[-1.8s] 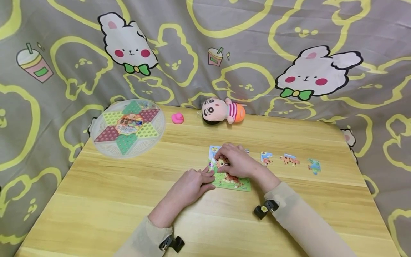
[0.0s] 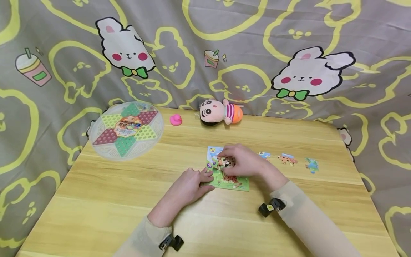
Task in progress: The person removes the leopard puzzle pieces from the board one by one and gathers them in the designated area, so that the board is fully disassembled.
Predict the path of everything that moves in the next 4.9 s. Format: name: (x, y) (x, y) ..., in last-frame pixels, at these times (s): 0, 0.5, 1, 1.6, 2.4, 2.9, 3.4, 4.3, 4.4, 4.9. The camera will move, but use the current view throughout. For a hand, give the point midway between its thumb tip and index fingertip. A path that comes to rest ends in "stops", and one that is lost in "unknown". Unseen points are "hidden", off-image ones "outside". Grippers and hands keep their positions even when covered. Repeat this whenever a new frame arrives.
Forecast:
puzzle piece with leopard cheek and purple flower: (219, 163) (243, 162) (265, 166) (268, 178) (266, 178) hidden hidden hidden hidden hidden
left hand: (215, 183) (216, 184) (215, 184) (215, 184) (229, 183) (230, 184) (230, 184) (229, 185) stops
right hand: (220, 164) (242, 164) (266, 169) (270, 182) (263, 174) (232, 168) (227, 167) stops

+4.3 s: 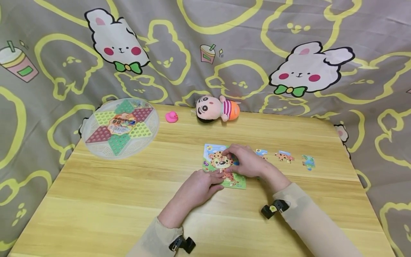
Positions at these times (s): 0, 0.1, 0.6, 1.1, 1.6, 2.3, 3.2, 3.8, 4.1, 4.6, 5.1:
puzzle piece with leopard nose: (223, 163) (224, 163) (224, 163) (224, 163) (224, 162) (224, 162) (225, 162) (231, 163) (239, 163) (258, 167) (276, 171)
right hand: (223, 164) (223, 164) (224, 164) (224, 163) (225, 162) (226, 161) (224, 164) (232, 163) (241, 163) (260, 167) (279, 170)

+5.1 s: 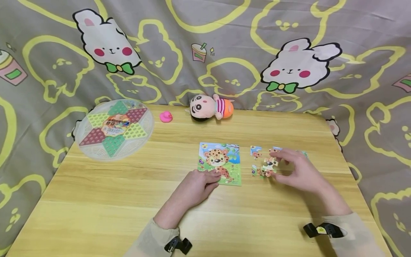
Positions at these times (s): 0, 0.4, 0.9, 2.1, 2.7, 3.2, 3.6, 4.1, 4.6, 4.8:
puzzle piece with leopard nose: (270, 166) (278, 169) (281, 172) hidden hidden hidden (281, 172) stops
left hand: (221, 181) (221, 181) (221, 181) (233, 182) stops
right hand: (273, 166) (281, 170) (284, 173) (231, 162) (230, 163) (230, 164) (230, 164) (232, 164) (237, 161) (242, 160)

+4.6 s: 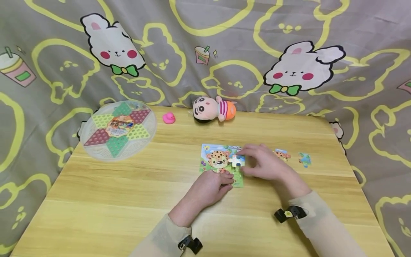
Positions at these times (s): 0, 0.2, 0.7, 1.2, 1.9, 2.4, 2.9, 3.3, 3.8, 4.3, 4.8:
blue and green pond puzzle piece: (237, 161) (242, 161) (265, 160) (290, 166) (305, 177) stops
left hand: (235, 185) (235, 185) (235, 185) (235, 184) (236, 185) (236, 184) (235, 184) (236, 186) (233, 183) (219, 180) (222, 186)
right hand: (239, 163) (244, 161) (268, 162) (293, 166) (309, 178) (312, 181) (313, 181) (311, 178) (287, 174) (264, 172) (240, 170)

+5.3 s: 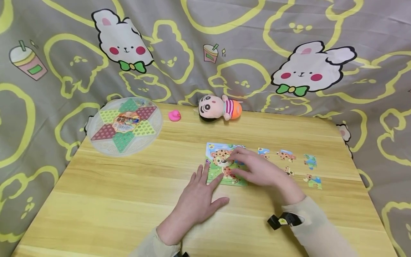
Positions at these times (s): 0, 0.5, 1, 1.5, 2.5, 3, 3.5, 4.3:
right hand: (228, 168) (216, 167) stops

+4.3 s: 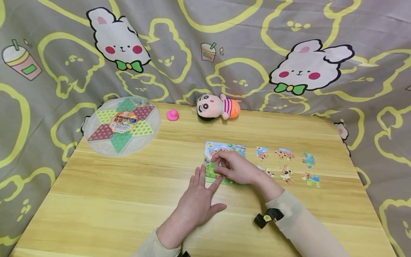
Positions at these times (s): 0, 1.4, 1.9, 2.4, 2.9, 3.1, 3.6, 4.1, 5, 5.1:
green grass corner puzzle piece: (213, 171) (258, 181) (263, 191) stops
right hand: (213, 168) (261, 179) (265, 189) (265, 189) (263, 185) (258, 181) (238, 173) (222, 171) stops

